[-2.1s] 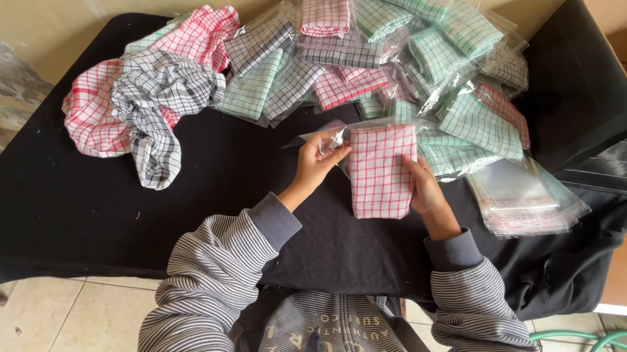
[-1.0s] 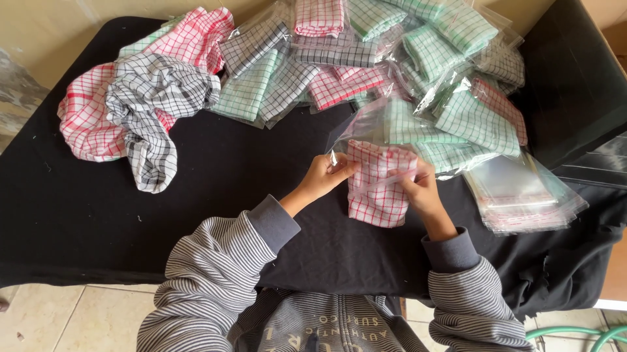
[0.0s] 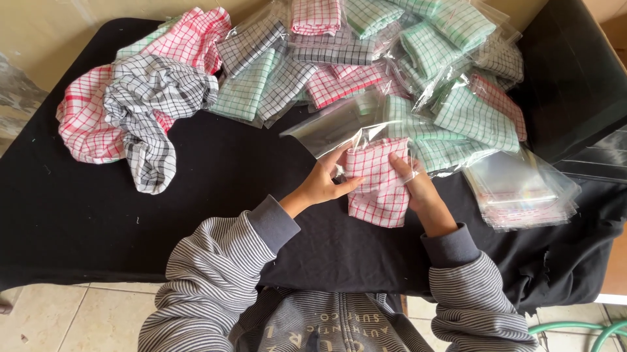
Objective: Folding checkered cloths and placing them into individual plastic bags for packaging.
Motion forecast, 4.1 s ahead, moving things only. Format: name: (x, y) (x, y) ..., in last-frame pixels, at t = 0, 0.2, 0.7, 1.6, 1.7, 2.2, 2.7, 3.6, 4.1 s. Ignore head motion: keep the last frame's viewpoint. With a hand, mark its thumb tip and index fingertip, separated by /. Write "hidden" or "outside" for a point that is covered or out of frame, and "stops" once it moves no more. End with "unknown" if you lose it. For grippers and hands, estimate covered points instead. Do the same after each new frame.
folded red checkered cloth: (378, 182) (375, 180) (365, 169) (359, 154) (357, 155) (333, 154) (338, 161) (264, 73) outside
clear plastic bag: (348, 132) (353, 133) (354, 155) (348, 154) (347, 155) (344, 163) (341, 167) (261, 65) outside
left hand: (360, 185)/(355, 147) (366, 180)/(361, 140) (361, 166)/(356, 154) (375, 178)/(377, 200) (378, 195)/(376, 200) (377, 208)/(381, 173) (348, 183)/(351, 155) (249, 91)/(248, 86) (235, 14)/outside
right hand: (386, 151)/(382, 156) (386, 149)/(386, 151) (381, 165)/(386, 158) (397, 152)/(411, 152) (394, 155)/(405, 155) (377, 163)/(374, 154) (367, 172)/(364, 146) (425, 137)/(429, 123) (417, 142)/(418, 128)

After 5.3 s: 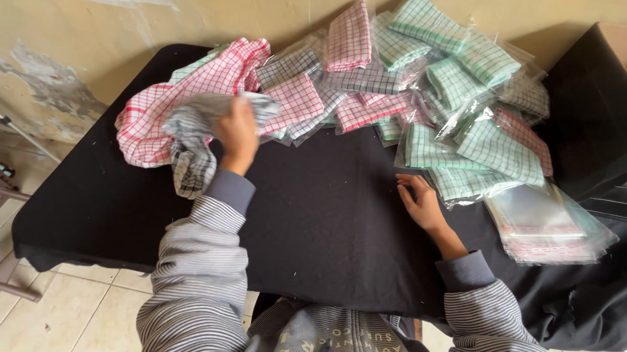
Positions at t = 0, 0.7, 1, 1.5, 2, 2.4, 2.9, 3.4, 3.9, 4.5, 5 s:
black and white checkered cloth: (204, 127) (308, 173) (370, 186) (357, 211) (371, 195) (355, 209) (366, 196) (366, 187) (369, 186) (358, 173) (351, 188)
left hand: (247, 102)/(243, 104) (373, 216)/(372, 184) (352, 207)/(336, 204) (306, 166)/(306, 140) (266, 127)/(270, 120) (269, 134)/(274, 121) (273, 134)/(268, 126) (301, 118)/(300, 95) (276, 163)/(273, 149) (287, 180)/(271, 135) (269, 194)/(236, 150)
right hand: (398, 187)/(396, 177) (408, 200)/(407, 190) (496, 199)/(479, 196) (394, 191)/(396, 172) (439, 172)/(444, 163) (400, 208)/(383, 178) (430, 177)/(441, 167) (454, 156)/(479, 131) (427, 324)/(404, 282) (494, 246)/(479, 242) (458, 287)/(449, 242)

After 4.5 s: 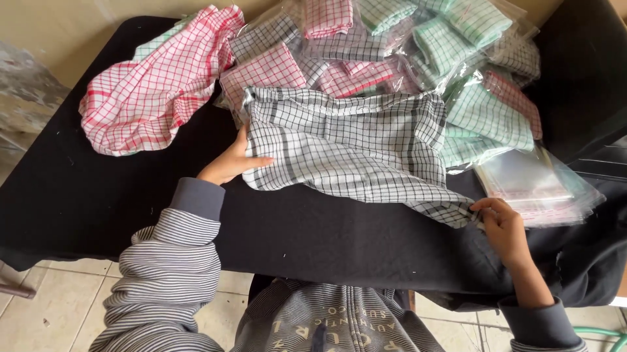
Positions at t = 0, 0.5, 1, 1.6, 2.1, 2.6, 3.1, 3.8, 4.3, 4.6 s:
black and white checkered cloth: (348, 149) (341, 165) (342, 172) (337, 165) (336, 162) (346, 164) (359, 143) (362, 139) (366, 136) (370, 137)
left hand: (272, 160)/(253, 113) (255, 176)/(216, 132) (237, 181)/(200, 143) (198, 186)/(203, 172) (248, 151)/(235, 121) (259, 118)/(263, 113) (292, 93)/(288, 70) (267, 111)/(271, 112) (283, 125)/(280, 116) (272, 166)/(288, 152)
right hand: (487, 214)/(472, 211) (453, 257)/(443, 213) (479, 217)/(477, 211) (504, 204)/(490, 198) (445, 134)/(462, 121) (445, 132)/(451, 118) (466, 110)/(471, 92) (475, 125)/(476, 121) (457, 135)/(460, 134) (437, 202)/(431, 169)

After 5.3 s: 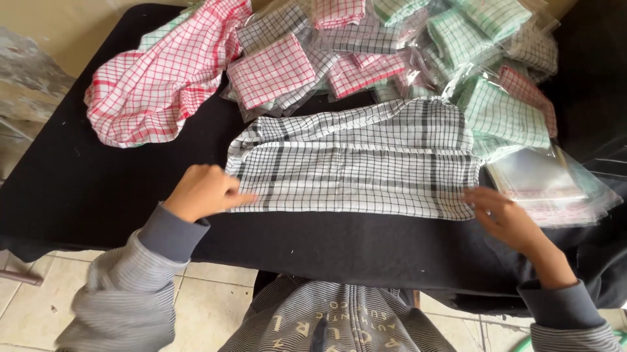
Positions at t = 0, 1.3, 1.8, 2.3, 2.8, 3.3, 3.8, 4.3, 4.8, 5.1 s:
left hand: (256, 201)/(216, 200) (288, 182)/(267, 150) (309, 145)/(293, 123) (313, 127)/(301, 108) (313, 126)/(301, 108) (330, 176)/(334, 155) (277, 148)/(272, 134) (302, 129)/(301, 119) (248, 99)/(252, 97) (241, 133)/(248, 126)
right hand: (476, 211)/(461, 198) (415, 172)/(427, 154) (336, 207)/(340, 191) (248, 316)/(252, 312) unknown

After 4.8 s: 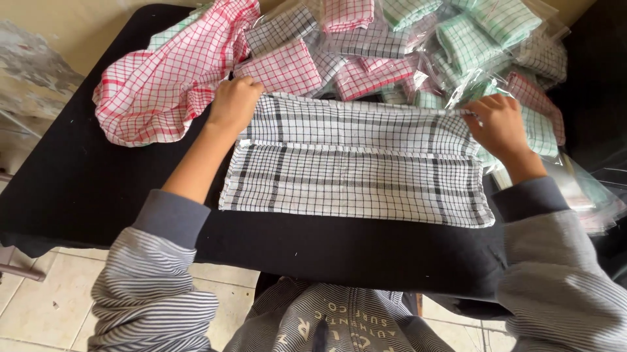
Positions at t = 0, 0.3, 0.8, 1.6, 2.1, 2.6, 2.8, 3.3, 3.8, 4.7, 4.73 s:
black and white checkered cloth: (357, 159) (356, 175) (353, 180) (354, 180) (352, 181) (355, 179) (377, 182) (399, 182) (402, 186) stops
left hand: (250, 98)/(255, 97) (242, 131)/(249, 125) (226, 196)/(243, 190) (303, 180)/(297, 156) (250, 168)/(228, 146) (262, 153)/(270, 123) (323, 145)/(324, 115) (382, 168)/(389, 140) (360, 215)/(366, 176) (361, 212)/(344, 163) (360, 206)/(343, 161)
right hand: (461, 116)/(461, 109) (488, 149)/(494, 154) (498, 220)/(474, 212) (409, 173)/(418, 157) (425, 176)/(441, 159) (349, 150)/(333, 148) (357, 148)/(334, 149) (395, 167)/(375, 168) (422, 197)/(430, 159) (382, 178)/(394, 156) (382, 178)/(393, 155)

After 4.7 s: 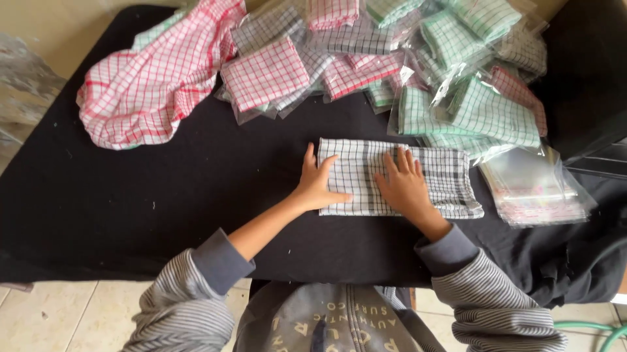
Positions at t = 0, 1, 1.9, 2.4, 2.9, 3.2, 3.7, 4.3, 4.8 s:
black and white checkered cloth: (397, 180) (429, 179) (432, 184) (430, 187) (388, 191) (370, 189) (384, 193) (375, 195) (379, 196)
left hand: (354, 201)/(336, 158) (409, 168)/(415, 144) (420, 223)/(405, 160) (407, 170)/(396, 157) (355, 186)/(350, 156) (364, 176)/(357, 146) (379, 202)/(369, 173) (383, 231)/(364, 168) (379, 235)/(361, 169)
right hand: (375, 173)/(385, 150) (435, 146)/(407, 143) (399, 170)/(406, 152) (404, 169)/(414, 156) (367, 172)/(367, 154) (372, 167)/(358, 158) (426, 164)/(412, 158) (362, 207)/(371, 170) (503, 174)/(510, 170)

